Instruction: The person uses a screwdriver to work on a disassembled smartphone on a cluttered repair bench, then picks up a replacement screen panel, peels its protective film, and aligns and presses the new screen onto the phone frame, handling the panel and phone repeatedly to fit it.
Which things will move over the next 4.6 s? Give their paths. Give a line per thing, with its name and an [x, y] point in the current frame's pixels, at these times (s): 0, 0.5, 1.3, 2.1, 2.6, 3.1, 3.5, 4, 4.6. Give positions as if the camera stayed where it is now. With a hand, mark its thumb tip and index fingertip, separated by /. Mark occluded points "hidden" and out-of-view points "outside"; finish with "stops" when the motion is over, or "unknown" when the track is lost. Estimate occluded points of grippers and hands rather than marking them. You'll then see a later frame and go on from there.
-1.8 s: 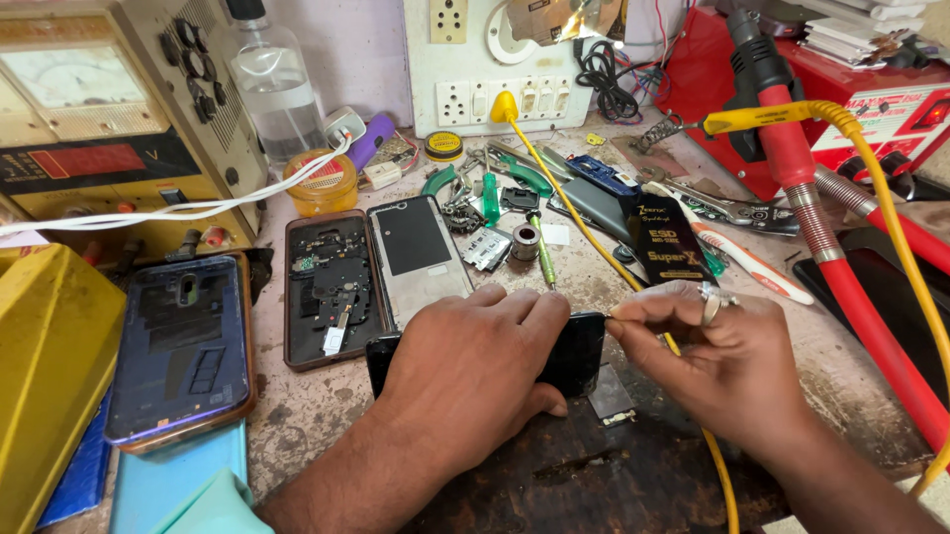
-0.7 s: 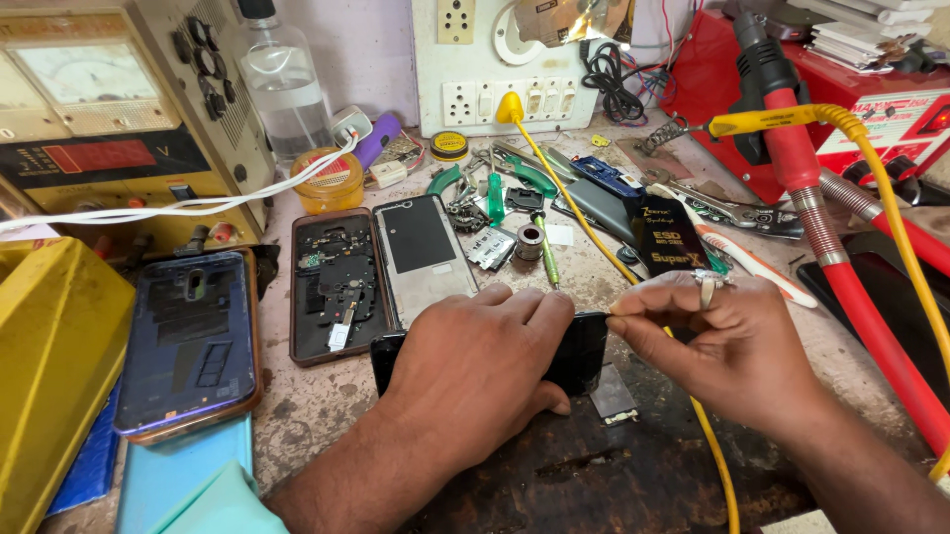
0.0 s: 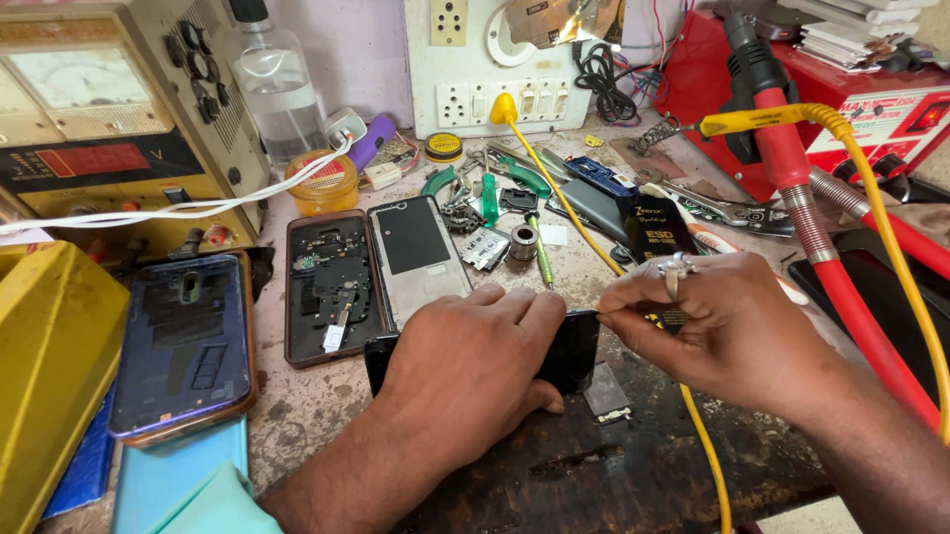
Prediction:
black smartphone: [484, 359] [481, 357] [485, 350] [483, 349] [494, 318] [503, 298] stops
small thin metal blade: hidden hidden [601, 306] hidden hidden hidden [615, 277] stops
left hand: [558, 413]/[538, 330] [552, 409]/[531, 323] [551, 403]/[537, 320] [550, 402]/[534, 317] [568, 362]/[528, 279] [582, 338]/[508, 249] [587, 329]/[502, 251] [586, 331]/[504, 250] [583, 332]/[511, 252]
right hand: [622, 326]/[619, 305] [614, 319]/[609, 301] [614, 315]/[616, 295] [618, 315]/[614, 301] [630, 283]/[626, 266] [629, 281]/[643, 267] [627, 299]/[644, 276] [622, 299]/[637, 275] [625, 293]/[634, 276]

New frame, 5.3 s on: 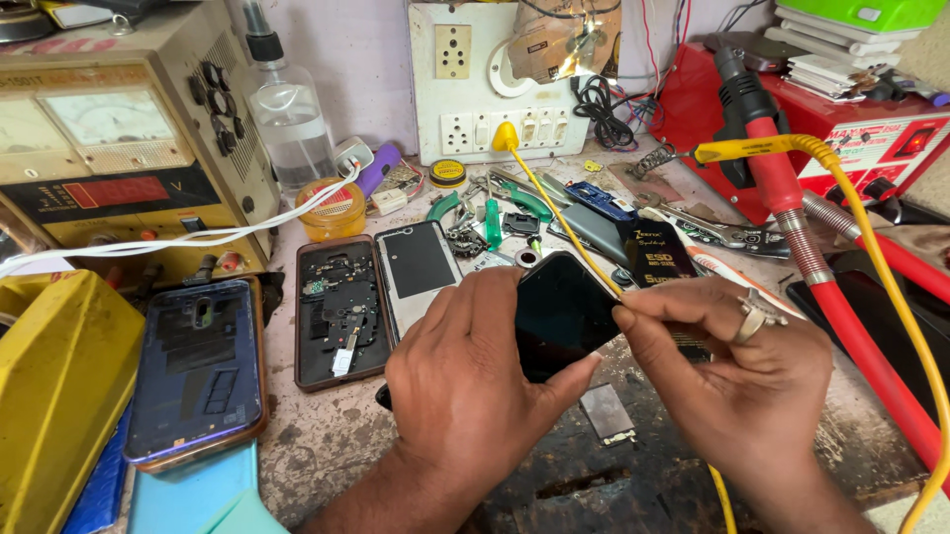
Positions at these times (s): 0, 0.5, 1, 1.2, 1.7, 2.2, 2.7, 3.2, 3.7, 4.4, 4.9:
black smartphone: [517, 332] [518, 331] [519, 337] [526, 340] [527, 350] [521, 343] [522, 345] [516, 347] [515, 349] [514, 347] [510, 353]
left hand: [585, 366]/[523, 281] [586, 369]/[525, 281] [587, 377]/[529, 286] [591, 375]/[533, 283] [604, 380]/[542, 290] [599, 372]/[534, 282] [592, 372]/[537, 296] [589, 367]/[533, 304] [586, 374]/[538, 307] stops
right hand: [636, 319]/[640, 302] [640, 319]/[639, 301] [645, 331]/[639, 311] [657, 337]/[656, 317] [655, 356]/[657, 339] [643, 332]/[660, 314] [647, 337]/[661, 324] [634, 329]/[646, 314] [632, 328]/[639, 317] [623, 315]/[633, 305] [620, 320]/[634, 312]

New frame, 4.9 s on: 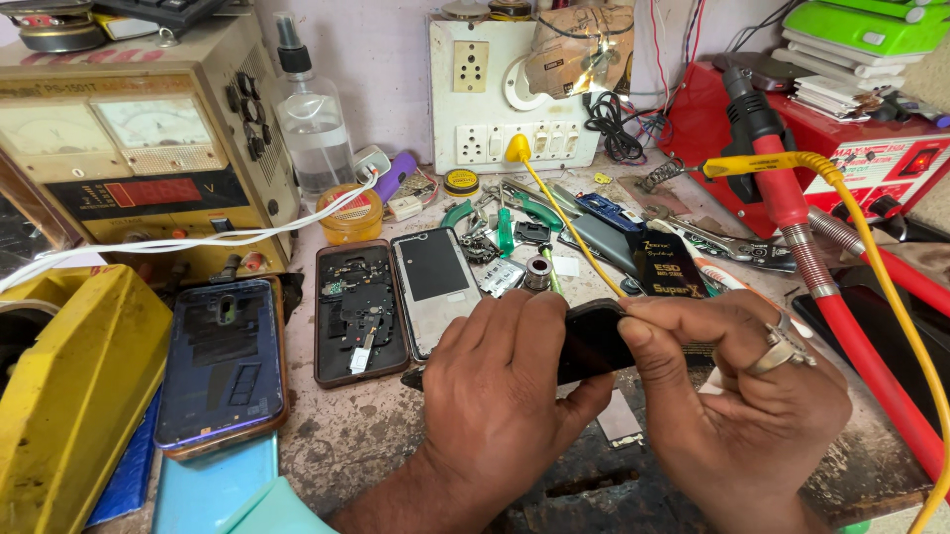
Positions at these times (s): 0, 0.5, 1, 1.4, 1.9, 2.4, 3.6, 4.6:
black smartphone: [528, 352] [529, 357] [531, 360] [535, 363] [532, 374] [519, 373] [503, 371] [506, 377]
left hand: [599, 373]/[559, 309] [601, 382]/[564, 319] [600, 393]/[570, 331] [604, 396]/[578, 337] [592, 406]/[584, 353] [572, 389]/[573, 345] [564, 409]/[558, 338] [579, 391]/[555, 348]
right hand: [635, 321]/[650, 314] [639, 331]/[652, 319] [640, 331]/[652, 308] [651, 323]/[667, 309] [668, 346]/[702, 369] [651, 337]/[650, 327] [622, 337]/[620, 326] [639, 342]/[626, 337]

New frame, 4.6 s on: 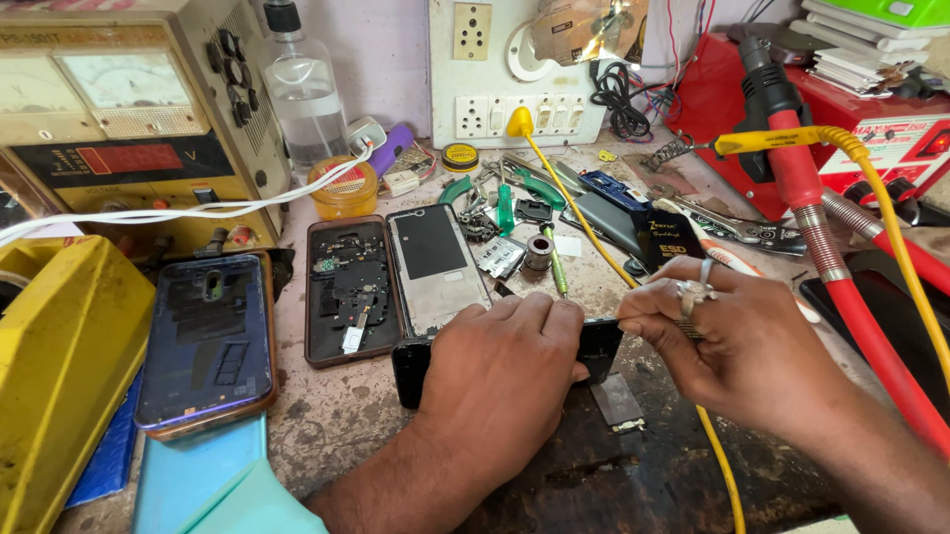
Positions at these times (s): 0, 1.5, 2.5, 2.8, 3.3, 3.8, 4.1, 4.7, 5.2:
left hand: [585, 380]/[561, 335] [585, 379]/[562, 336] [583, 380]/[560, 335] [583, 381]/[562, 333] [591, 404]/[572, 320] [596, 393]/[584, 315] [591, 384]/[577, 310] [602, 379]/[613, 303] [589, 363]/[628, 314]
right hand: [648, 329]/[635, 324] [646, 327]/[631, 316] [630, 320]/[626, 312] [624, 318]/[619, 315] [627, 313]/[614, 312] [634, 315]/[620, 309] [631, 329]/[615, 315] [634, 324]/[614, 312] [637, 322]/[626, 314]

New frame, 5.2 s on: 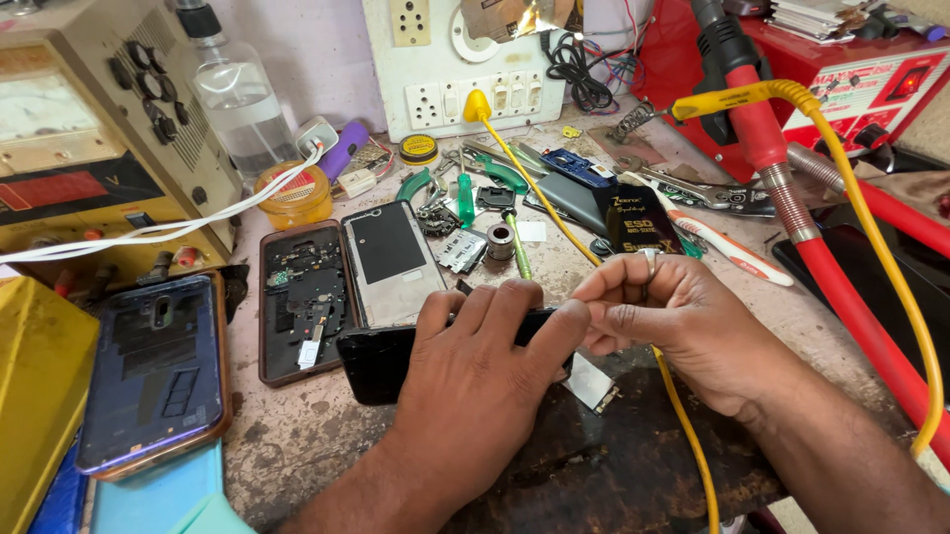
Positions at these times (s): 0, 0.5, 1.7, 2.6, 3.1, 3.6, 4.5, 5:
black smartphone: [463, 355] [455, 380] [422, 313] [418, 287] [420, 301] [417, 320] [422, 330] [435, 340]
black Super X screen protector sheet: [638, 224] [638, 224] [672, 177] [682, 327] [646, 368] [594, 405] [622, 371] [621, 382]
left hand: [542, 361]/[575, 307] [563, 392]/[579, 306] [528, 307]/[478, 235] [475, 258]/[444, 191] [520, 322]/[431, 201] [517, 317]/[428, 241] [517, 321]/[452, 254] [535, 338]/[499, 282]
right hand: [597, 310]/[586, 302] [589, 313]/[574, 309] [731, 223]/[744, 201] [575, 275]/[586, 255] [561, 291]/[567, 252] [550, 330]/[549, 292] [560, 313]/[565, 286] [548, 318]/[559, 293]

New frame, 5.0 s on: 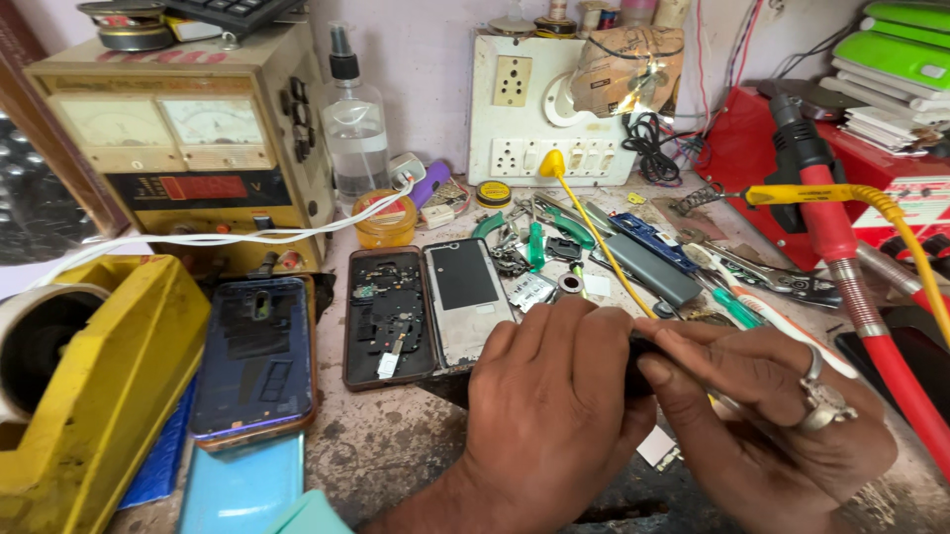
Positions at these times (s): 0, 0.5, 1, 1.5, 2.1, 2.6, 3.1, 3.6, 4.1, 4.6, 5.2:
black smartphone: [546, 374] [545, 360] [538, 374] [549, 379] [553, 389] [546, 387] [544, 389] [541, 394] stops
black Super X screen protector sheet: [764, 438] [803, 427] [758, 447] [828, 444] [827, 487] [758, 485] [739, 489] [721, 500] [730, 500] [752, 495] [801, 484]
left hand: [639, 387]/[622, 329] [618, 391]/[594, 338] [604, 391]/[599, 363] [593, 422]/[578, 352] [588, 388]/[586, 370] [579, 388]/[578, 362] [583, 386]/[581, 375] [580, 395]/[583, 376] [577, 393]/[579, 374] [580, 388]/[580, 371] [577, 384]/[577, 371]
right hand: [654, 370]/[679, 348] [662, 352]/[673, 324] [662, 373]/[674, 350] [684, 390]/[689, 377] [702, 392]/[710, 380] [691, 387]/[699, 368] [693, 432]/[691, 377] [681, 435]/[676, 383] [675, 424]/[670, 378] [668, 423]/[675, 374] [687, 419]/[680, 374]

